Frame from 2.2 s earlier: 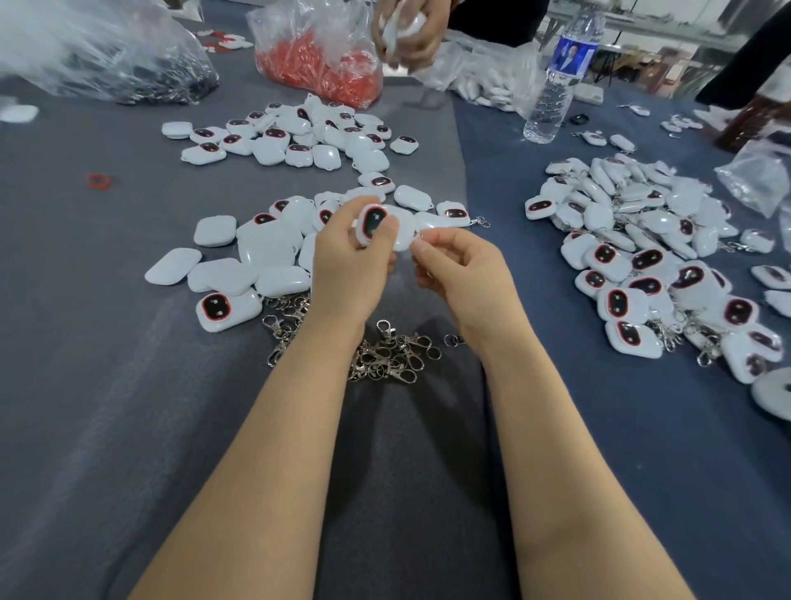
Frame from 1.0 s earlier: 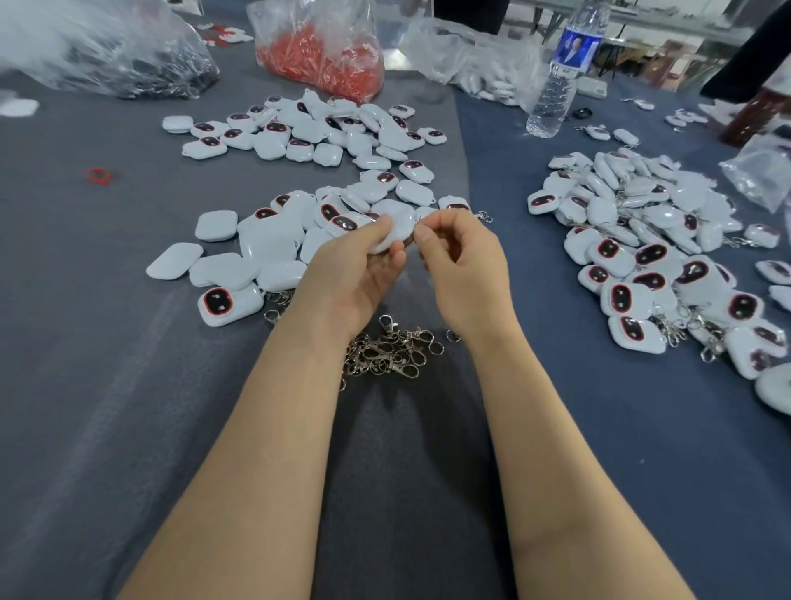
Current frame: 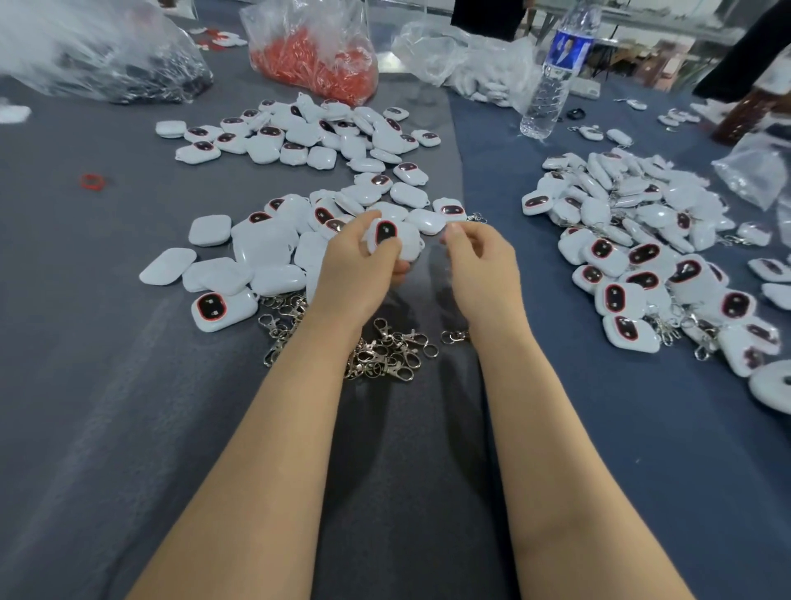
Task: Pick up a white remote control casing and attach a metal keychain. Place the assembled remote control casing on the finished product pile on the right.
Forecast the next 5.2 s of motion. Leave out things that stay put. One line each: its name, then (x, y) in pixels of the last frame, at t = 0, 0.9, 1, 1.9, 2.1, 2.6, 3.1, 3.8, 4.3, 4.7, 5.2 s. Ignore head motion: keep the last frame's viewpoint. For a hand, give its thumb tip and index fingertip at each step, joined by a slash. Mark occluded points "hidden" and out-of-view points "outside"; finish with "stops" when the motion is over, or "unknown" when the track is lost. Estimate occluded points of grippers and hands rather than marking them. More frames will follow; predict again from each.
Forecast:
white remote control casing: (394, 239) (687, 293) (690, 291) (677, 321) stops
white remote control casing: hidden (360, 257) (360, 257) (357, 261) (372, 253) (375, 223) (341, 226) (345, 224) (386, 249) (387, 255) (366, 234)
metal keychain clasp: hidden hidden hidden hidden hidden hidden (364, 308) (377, 311) (432, 239) stops
left hand: (392, 237)/(380, 203) (655, 276)/(655, 265) (662, 275)/(655, 258) (323, 217)/(336, 203) (339, 213)/(346, 197) (371, 211)/(355, 205) (339, 205)/(342, 203) (341, 217)/(341, 192) (421, 234)/(427, 239) (417, 237)/(423, 243) (408, 245)/(407, 232)
right hand: (454, 225)/(443, 223) (664, 302)/(697, 283) (676, 306)/(696, 282) (352, 271)/(348, 244) (368, 247)/(368, 254) (407, 250)/(425, 260) (355, 305)/(368, 301) (364, 303)/(380, 304) (433, 231)/(435, 224) (445, 230)/(449, 229) (447, 232)/(441, 219)

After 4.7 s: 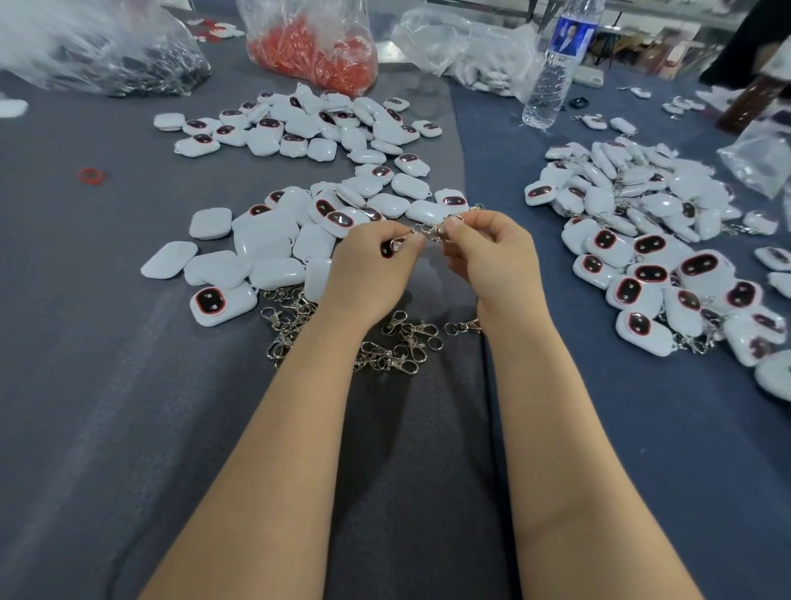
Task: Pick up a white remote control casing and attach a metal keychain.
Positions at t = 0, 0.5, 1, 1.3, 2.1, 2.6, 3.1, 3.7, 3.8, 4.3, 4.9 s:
white remote control casing: (389, 246) (368, 225) (378, 234) (378, 227) (381, 228) stops
left hand: (420, 228)/(425, 234) (410, 236)/(409, 223) (411, 231)/(413, 235) (411, 232)/(409, 237) (408, 228)/(411, 228) stops
right hand: (447, 220)/(451, 219) (449, 223)/(444, 209) (452, 236)/(448, 223) (422, 230)/(412, 227) (425, 229)/(419, 236) (423, 233)/(418, 235) (425, 228)/(420, 232) (426, 227)/(416, 232) (423, 225)/(413, 231) (427, 229)/(426, 223) (424, 230)/(425, 225)

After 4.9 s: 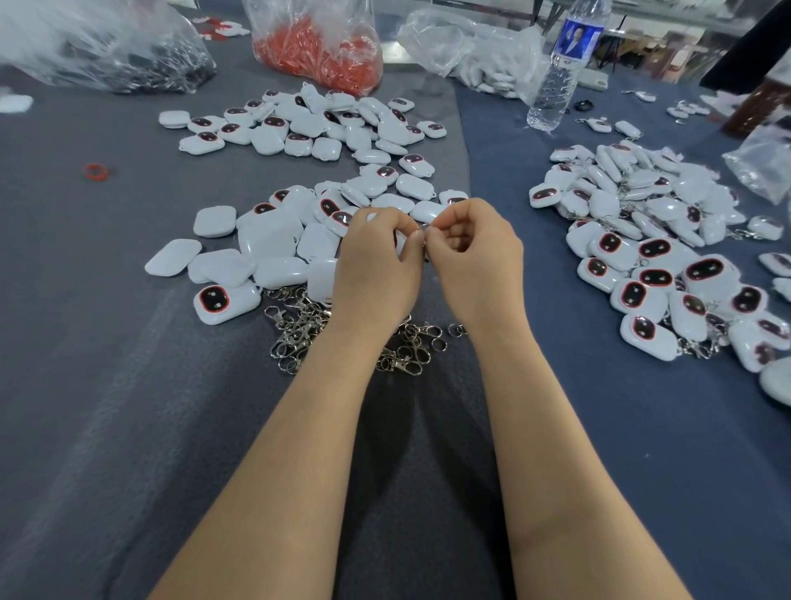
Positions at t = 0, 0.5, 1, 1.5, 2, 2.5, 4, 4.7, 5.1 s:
metal keychain clasp: (425, 233) (423, 233) (419, 238) (427, 248) (423, 248) (422, 248) (423, 244) (420, 248) (417, 249)
left hand: (415, 228)/(417, 229) (414, 229)/(418, 231) (406, 233)/(412, 237) (411, 235)/(414, 201) (403, 234)/(398, 203) (403, 230)/(398, 201) (399, 229)/(397, 205) stops
right hand: (429, 231)/(431, 225) (429, 231)/(430, 227) (418, 243)/(426, 241) (440, 246)/(435, 243) (433, 246)/(429, 243) (431, 245)/(425, 242) (428, 244)/(424, 241) (430, 242)/(424, 240) (425, 246)/(421, 244)

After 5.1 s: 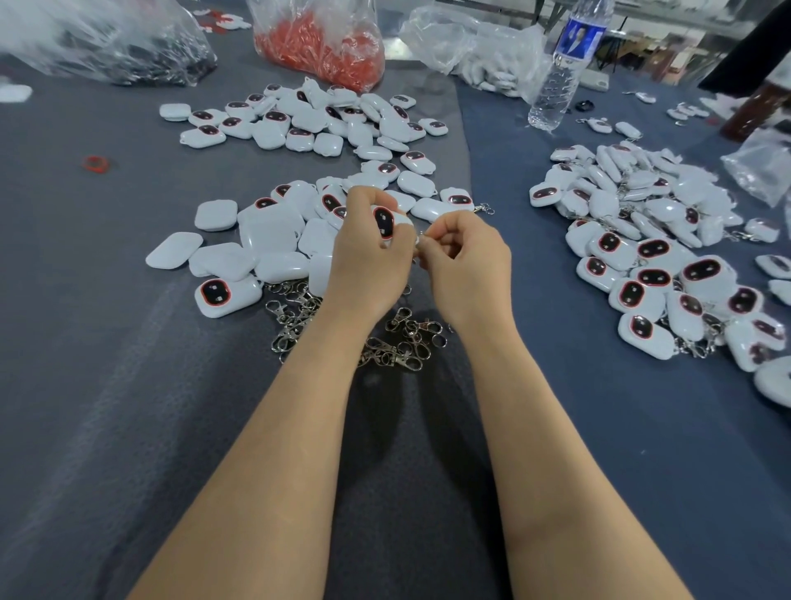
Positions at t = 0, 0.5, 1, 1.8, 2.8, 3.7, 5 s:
left hand: (398, 226)/(397, 203) (399, 225)/(398, 204) (397, 224)/(396, 204) (413, 233)/(413, 233) (403, 224)/(402, 187) (408, 233)/(403, 189) (405, 236)/(404, 197)

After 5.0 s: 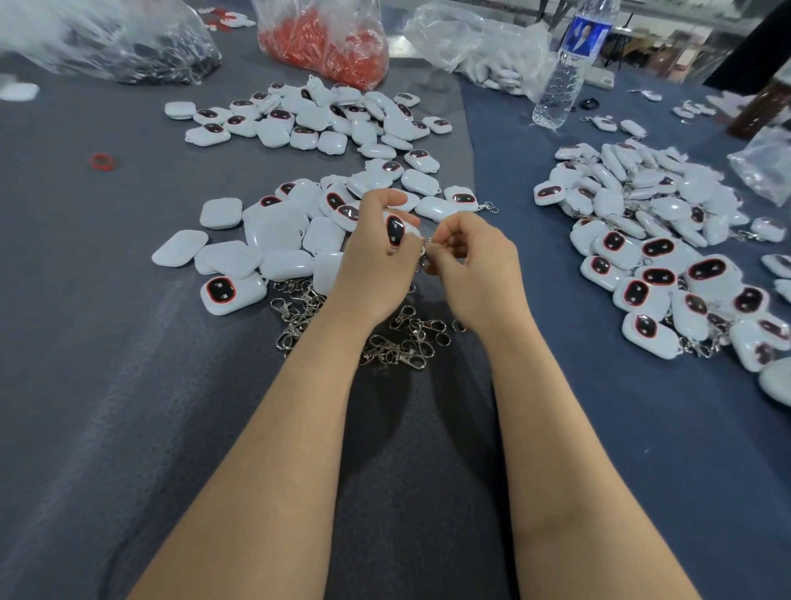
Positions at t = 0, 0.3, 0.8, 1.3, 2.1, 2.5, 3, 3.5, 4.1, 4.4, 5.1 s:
white remote control casing: (399, 231) (396, 232) (400, 235) (401, 232) (396, 226) (396, 227) (390, 224) (393, 228) (393, 228) (389, 211) (449, 222)
metal keychain clasp: (425, 254) (423, 256) (424, 260) (422, 257) (419, 248) (420, 213) (420, 229) (434, 214) (422, 206) (421, 220) hidden
left hand: (409, 234)/(408, 196) (405, 235)/(403, 198) (407, 235)/(410, 202) (408, 231)/(412, 198) (404, 204)/(397, 207) (397, 212)/(414, 221) (386, 206)/(390, 213) (395, 215)/(411, 220) (400, 221)/(406, 221) (388, 195)/(391, 195) (452, 210)/(438, 185)
right hand: (434, 244)/(432, 246) (438, 250)/(428, 249) (437, 256)/(424, 257) (430, 256)/(423, 251) (431, 239)/(420, 250) (425, 219)/(425, 212) (429, 227)/(418, 235) (424, 213)/(421, 209) (437, 211)/(424, 216) (434, 221)/(422, 232) (475, 214)/(474, 213)

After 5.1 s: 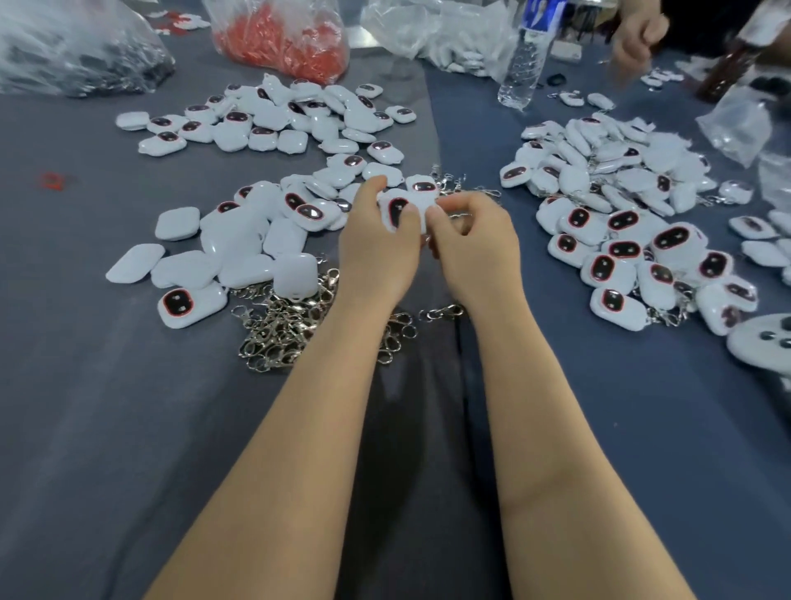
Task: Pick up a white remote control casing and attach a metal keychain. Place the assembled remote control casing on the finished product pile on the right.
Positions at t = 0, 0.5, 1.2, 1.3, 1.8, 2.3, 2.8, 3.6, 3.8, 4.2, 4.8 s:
white remote control casing: (407, 213) (608, 258) (630, 278) stops
white remote control casing: (398, 198) (398, 198) (398, 198) (398, 198) (395, 193) (389, 168) (361, 204) (356, 219) (381, 226) (371, 214) (372, 207)
metal keychain clasp: hidden hidden hidden hidden hidden hidden (408, 247) (412, 211) (410, 209) (420, 216) (403, 218)
left hand: (409, 200)/(394, 176) (606, 244)/(591, 238) (494, 179)/(503, 172) (449, 163)/(457, 157) (352, 176)/(359, 171) (386, 180)/(414, 188) (360, 203)/(350, 196) (377, 212)/(396, 195) (415, 211)/(421, 214) (398, 212)/(400, 216) (404, 218)/(395, 224)
right hand: (432, 203)/(432, 202) (643, 255)/(644, 242) (524, 207)/(516, 192) (464, 209)/(460, 197) (380, 219)/(379, 193) (387, 178)/(394, 177) (410, 249)/(405, 233) (421, 213)/(416, 207) (421, 212)/(411, 205) (443, 211)/(428, 197) (413, 217)/(399, 208)

